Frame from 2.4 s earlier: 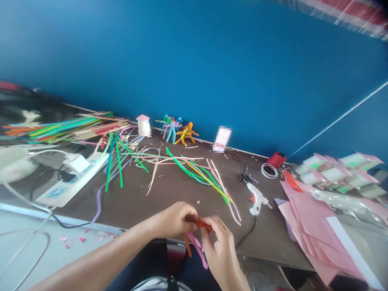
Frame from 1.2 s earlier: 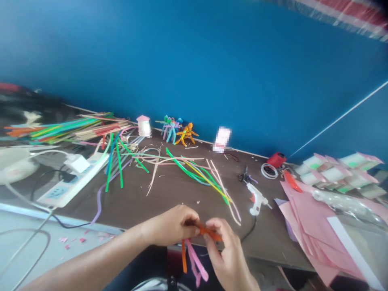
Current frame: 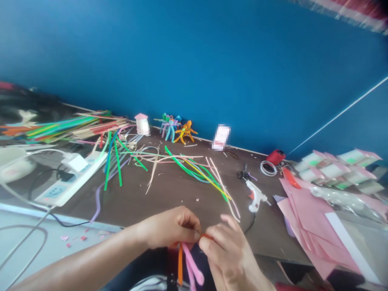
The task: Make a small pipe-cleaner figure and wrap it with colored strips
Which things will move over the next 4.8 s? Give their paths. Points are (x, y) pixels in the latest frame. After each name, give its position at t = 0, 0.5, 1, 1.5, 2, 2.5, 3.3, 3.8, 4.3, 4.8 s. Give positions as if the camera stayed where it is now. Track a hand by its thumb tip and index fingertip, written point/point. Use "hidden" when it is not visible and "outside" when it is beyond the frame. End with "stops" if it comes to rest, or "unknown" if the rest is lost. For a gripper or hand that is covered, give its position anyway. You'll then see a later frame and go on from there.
orange and pink pipe-cleaner figure: (187, 249) (196, 245) (191, 256) (191, 244) (190, 229) (194, 196) (195, 198) (192, 197) (192, 197) (198, 195)
left hand: (202, 240)/(198, 249) (200, 235)/(200, 242) (195, 238)/(198, 246) (196, 234)/(195, 242) (190, 230)/(200, 215) (196, 197)/(199, 198) (191, 189)/(198, 196) (198, 197)/(200, 198) (195, 201)/(199, 200) (186, 205)/(200, 193)
right hand: (215, 248)/(199, 250) (212, 238)/(210, 243) (211, 238)/(206, 250) (207, 234)/(202, 242) (202, 227)/(199, 227) (205, 203)/(205, 207) (207, 202)/(199, 205) (198, 208)/(194, 207) (200, 207)/(196, 212) (200, 206)/(197, 212)

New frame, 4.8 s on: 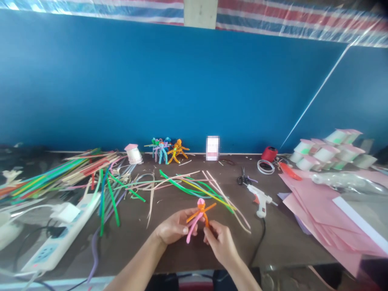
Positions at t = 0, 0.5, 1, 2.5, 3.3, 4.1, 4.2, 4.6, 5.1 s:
orange and pink pipe-cleaner figure: (200, 215) (200, 217) (200, 219) (195, 218) (198, 220) (203, 219) (202, 219) (203, 232) (198, 232)
left hand: (188, 230)/(202, 212) (197, 213)/(199, 228) (198, 215)/(204, 226) (198, 216)/(202, 220) (200, 220)/(201, 224) (193, 214)/(202, 208) (190, 212)/(201, 206) (206, 240)/(208, 226) (201, 232)/(196, 228)
right hand: (205, 227)/(204, 235) (202, 231)/(197, 236) (203, 234)/(198, 240) (205, 231)/(199, 222) (203, 229)/(199, 231) (207, 226)/(203, 227) (206, 226)/(203, 228) (210, 236)/(208, 244) (252, 229)/(251, 227)

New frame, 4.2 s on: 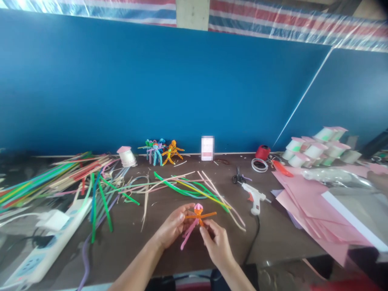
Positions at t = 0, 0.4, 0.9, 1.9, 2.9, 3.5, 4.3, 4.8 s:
orange and pink pipe-cleaner figure: (197, 219) (198, 232) (193, 233) (190, 235) (191, 234) (194, 232) (200, 232) (199, 232)
pale peach pipe cleaner: (222, 200) (222, 200) (222, 200) (241, 205) (237, 219) stops
left hand: (184, 213)/(196, 206) (201, 241)/(203, 226) (196, 233)/(191, 229) (193, 226)/(192, 226) (197, 228)/(196, 230) (200, 224)/(197, 231) (205, 231)/(202, 236) (204, 231)/(201, 234)
right hand: (202, 226)/(198, 228) (205, 236)/(203, 244) (247, 226)/(245, 225) (254, 230)/(254, 230) (201, 227)/(200, 232) (201, 228)/(199, 232) (203, 231)/(203, 234) (206, 230)/(206, 235)

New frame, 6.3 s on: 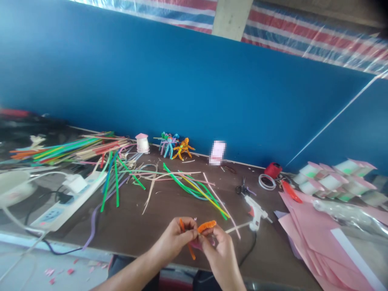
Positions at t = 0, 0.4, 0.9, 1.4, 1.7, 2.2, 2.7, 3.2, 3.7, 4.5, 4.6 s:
orange and pink pipe-cleaner figure: (195, 234) (190, 244) (191, 244) (192, 239) (191, 240) (190, 240) (188, 236) (192, 230) (189, 229) (186, 231) (186, 231)
pale peach pipe cleaner: (233, 229) (233, 225) (200, 203) (193, 180) (188, 181) (191, 185) (165, 189) (178, 179) (175, 186) (192, 177) (196, 177)
white hot glue gun: (256, 211) (256, 211) (256, 211) (256, 211) (256, 211) (256, 211) (256, 211) (256, 211) (256, 215) (221, 225) (221, 224)
left hand: (201, 232)/(196, 236) (195, 242)/(195, 241) (192, 241)/(192, 246) (193, 238)/(194, 243) (192, 239)/(193, 245) (190, 239)/(191, 243) (192, 237)/(191, 240) (197, 229)/(194, 229) (197, 227)/(194, 225) stops
right hand: (199, 234)/(199, 238) (198, 242)/(201, 244) (206, 227)/(208, 224) (196, 236)/(194, 237) (199, 237)/(194, 236) (198, 239)/(195, 238) (196, 235)/(195, 238) (226, 217)/(225, 215) (256, 220)/(256, 224) (229, 243)/(227, 231) (230, 243)/(228, 231)

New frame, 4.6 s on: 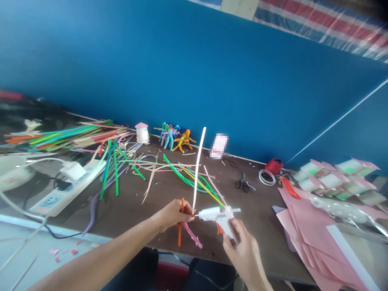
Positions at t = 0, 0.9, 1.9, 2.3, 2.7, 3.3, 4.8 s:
orange and pink pipe-cleaner figure: (185, 221) (186, 222) (186, 229) stops
pale peach pipe cleaner: (197, 170) (193, 172) (201, 178) (229, 218) (169, 259) (205, 207) (185, 180)
white hot glue gun: (221, 217) (257, 212) stops
left hand: (194, 220)/(191, 216) (195, 222)/(192, 217) (193, 228)/(192, 229) (191, 232)/(193, 231) (190, 233)/(186, 235) (188, 229)/(187, 232) (188, 230)/(188, 233)
right hand: (228, 235)/(226, 224) (233, 212)/(231, 206) (198, 228)/(195, 226) (198, 226)/(195, 228) (196, 228)/(194, 231) (195, 229)/(192, 229) (194, 227)/(192, 227)

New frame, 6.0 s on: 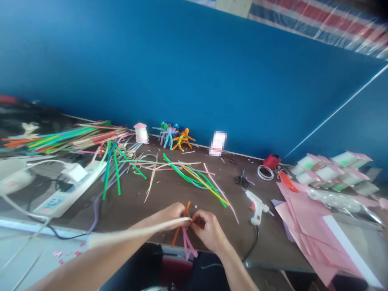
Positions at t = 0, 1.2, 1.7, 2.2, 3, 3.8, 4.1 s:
orange and pink pipe-cleaner figure: (185, 228) (186, 224) (188, 218) (186, 216) (190, 235) (191, 232) (189, 228)
pale peach pipe cleaner: (142, 232) (159, 257) (212, 258) (244, 251) (246, 201) (244, 206) (234, 267)
left hand: (190, 224)/(187, 229) (190, 220)/(189, 226) (192, 214)/(192, 218) (195, 211)/(191, 215) (197, 240)/(191, 244) (193, 229)/(191, 235) (193, 224)/(192, 231)
right hand: (195, 225)/(192, 225) (193, 224)/(189, 221) (197, 230)/(190, 228) (202, 226)/(199, 225) (203, 226)/(199, 228) (201, 228)/(196, 229) (204, 234)/(196, 238)

